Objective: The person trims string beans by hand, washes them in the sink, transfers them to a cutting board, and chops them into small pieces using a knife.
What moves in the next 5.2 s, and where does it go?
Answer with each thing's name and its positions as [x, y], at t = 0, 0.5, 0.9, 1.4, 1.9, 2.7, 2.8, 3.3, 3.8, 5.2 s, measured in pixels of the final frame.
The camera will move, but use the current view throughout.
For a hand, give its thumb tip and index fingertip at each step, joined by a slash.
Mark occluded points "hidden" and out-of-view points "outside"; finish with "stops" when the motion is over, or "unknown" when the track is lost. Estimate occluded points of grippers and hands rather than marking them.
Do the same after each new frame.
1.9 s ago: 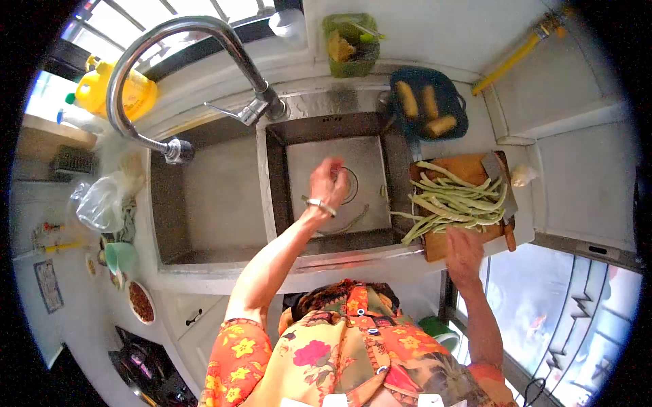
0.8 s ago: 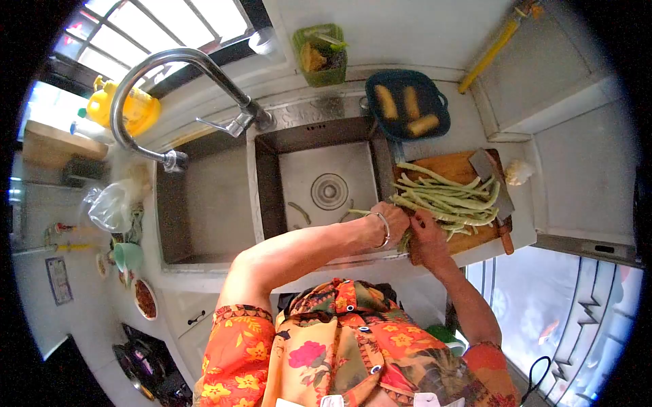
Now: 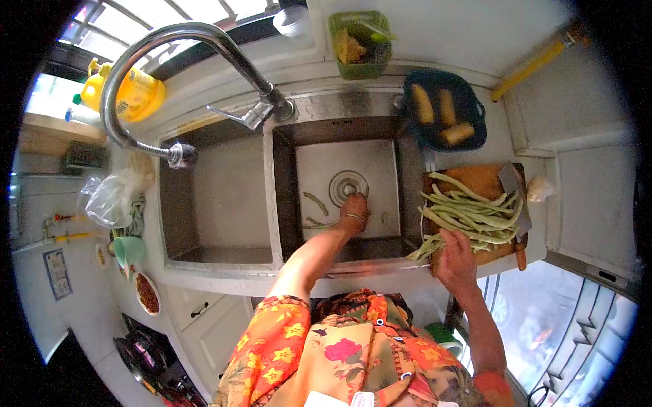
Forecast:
a few loose string beans: [317, 211] [297, 196] [296, 183] [314, 212] [582, 302] hidden hidden hidden hidden hidden
left hand: [365, 210]/[360, 205] [323, 202]/[314, 201] [324, 204]/[315, 197] [341, 207]/[345, 199] [456, 199]/[475, 185] [500, 242]/[500, 187] [495, 241]/[495, 184] [476, 235]/[497, 195] [493, 242]/[505, 198] [506, 240]/[512, 193]
right hand: [446, 253]/[443, 231] [365, 223]/[367, 204] [373, 215]/[374, 203] [342, 202]/[349, 196] [427, 264]/[441, 247] [491, 271]/[485, 268] [487, 266]/[482, 260] [493, 244]/[488, 238] [521, 249]/[535, 234] [544, 245]/[543, 230]

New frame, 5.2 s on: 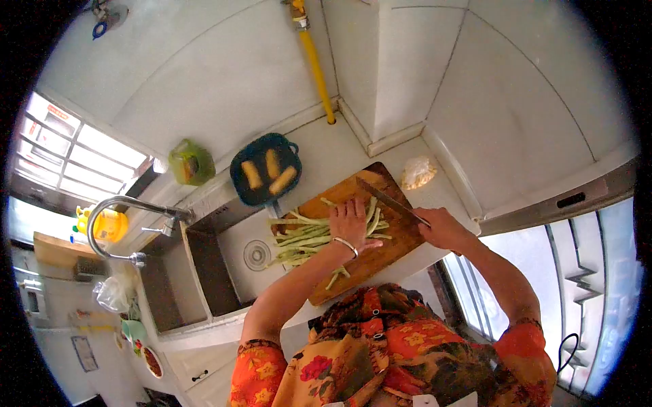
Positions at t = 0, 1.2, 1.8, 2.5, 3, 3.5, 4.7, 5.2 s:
bunch of green string beans: [326, 234] [322, 242] [324, 242] [322, 247] stops
cleaver with wooden handle: [387, 200] [386, 199] [384, 198] [377, 197] [378, 206] [372, 200] [373, 212] [372, 205]
left hand: [377, 245]/[355, 199] [376, 233]/[369, 209] [378, 233]/[370, 212] [375, 231]/[363, 211] [372, 228]/[356, 207] [371, 229]/[356, 212] [364, 237]/[349, 217] [365, 237]/[349, 213]
right hand: [423, 228]/[415, 213] [420, 226]/[415, 209] [413, 229]/[415, 214] [402, 232]/[404, 218] [406, 234]/[409, 220] [398, 237]/[398, 220] [406, 244]/[400, 222] [391, 245]/[394, 220]

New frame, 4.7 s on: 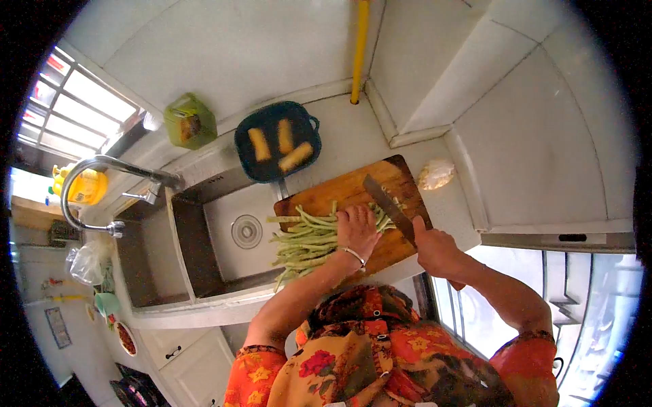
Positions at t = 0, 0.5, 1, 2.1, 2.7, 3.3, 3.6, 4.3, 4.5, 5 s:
cleaver with wooden handle: [390, 208] [385, 197] [385, 208] [387, 197] [381, 211] [382, 209] [380, 211] [376, 206] [377, 213] [367, 199]
left hand: [376, 233]/[364, 209] [378, 233]/[365, 205] [378, 234]/[363, 207] [368, 250]/[344, 209] [362, 239]/[350, 209] [364, 240]/[352, 209] stops
right hand: [424, 249]/[421, 225] [404, 245]/[410, 220] [418, 249]/[415, 229] [413, 243]/[415, 215] [417, 254]/[412, 235] [412, 252]/[414, 231] [412, 249]/[409, 230] [402, 246]/[408, 232] [403, 247]/[408, 234] [387, 240]/[391, 222]

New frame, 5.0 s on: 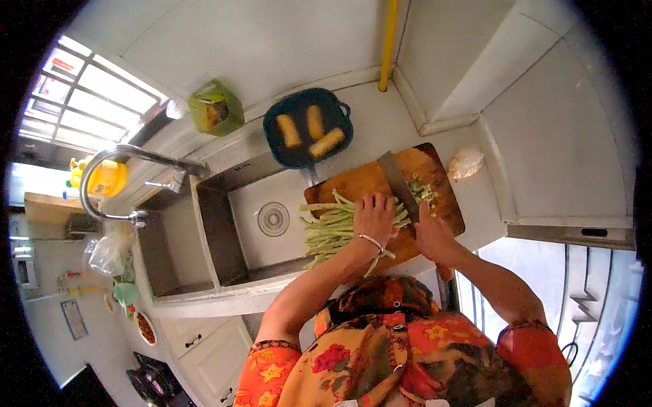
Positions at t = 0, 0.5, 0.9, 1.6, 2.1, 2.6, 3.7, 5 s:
cleaver with wooden handle: [399, 186] [408, 201] [394, 187] [399, 182] [406, 207] [401, 201] [403, 197] [393, 205]
left hand: [393, 227]/[388, 198] [392, 226]/[382, 202] [391, 229]/[384, 202] [392, 261]/[378, 198] [384, 241]/[375, 200] [381, 233]/[376, 206] [382, 229]/[377, 204] [383, 227]/[376, 205]
right hand: [418, 227]/[423, 210] [433, 238]/[436, 217] [413, 231]/[417, 213] [420, 219]/[426, 198] [437, 248]/[440, 231] [428, 238]/[430, 220] [424, 240]/[432, 222] [422, 255]/[422, 229]

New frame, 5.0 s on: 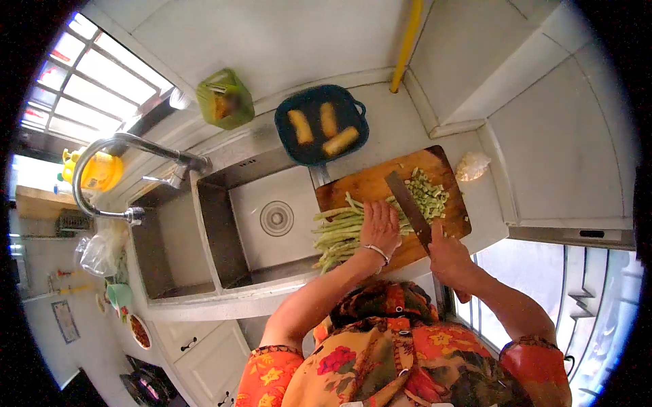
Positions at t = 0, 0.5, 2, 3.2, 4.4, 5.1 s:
cleaver with wooden handle: [409, 206] [399, 191] [394, 191] [391, 189] [391, 191] [402, 205]
left hand: [396, 227]/[389, 205] [397, 232]/[390, 203] [385, 239]/[379, 203] [388, 240]/[379, 205] [386, 241]/[377, 206] [385, 259]/[368, 194]
right hand: [437, 255]/[437, 230] [418, 239]/[424, 219] [413, 236]/[416, 221] [411, 232]/[420, 215] [407, 236]/[416, 216] [420, 247]/[430, 232]

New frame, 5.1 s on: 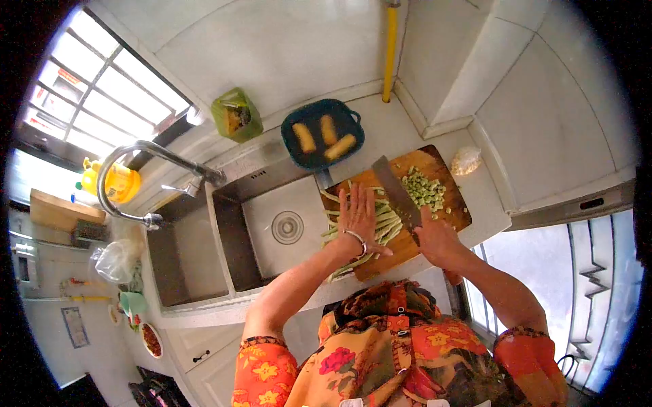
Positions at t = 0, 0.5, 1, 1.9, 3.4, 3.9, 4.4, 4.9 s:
bunch of green string beans: [360, 222] [359, 224] [360, 223] [357, 226] [360, 229] [358, 228] [358, 232] [358, 236]
cleaver with wooden handle: [397, 194] [402, 190] [395, 201] [389, 189] [397, 204] [400, 195] [389, 203] [381, 197]
left hand: [387, 250]/[367, 189] [387, 251]/[370, 191] [382, 246]/[367, 202] [379, 238]/[368, 204] [388, 244]/[367, 203] [390, 244]/[365, 204] [386, 241]/[366, 206] [390, 241]/[371, 207]
right hand: [419, 232]/[427, 218] [423, 229]/[431, 217] [423, 240]/[425, 222] [407, 226]/[416, 208] [418, 235]/[422, 220] [425, 229]/[428, 212] [421, 238]/[423, 223] [409, 233]/[410, 211]

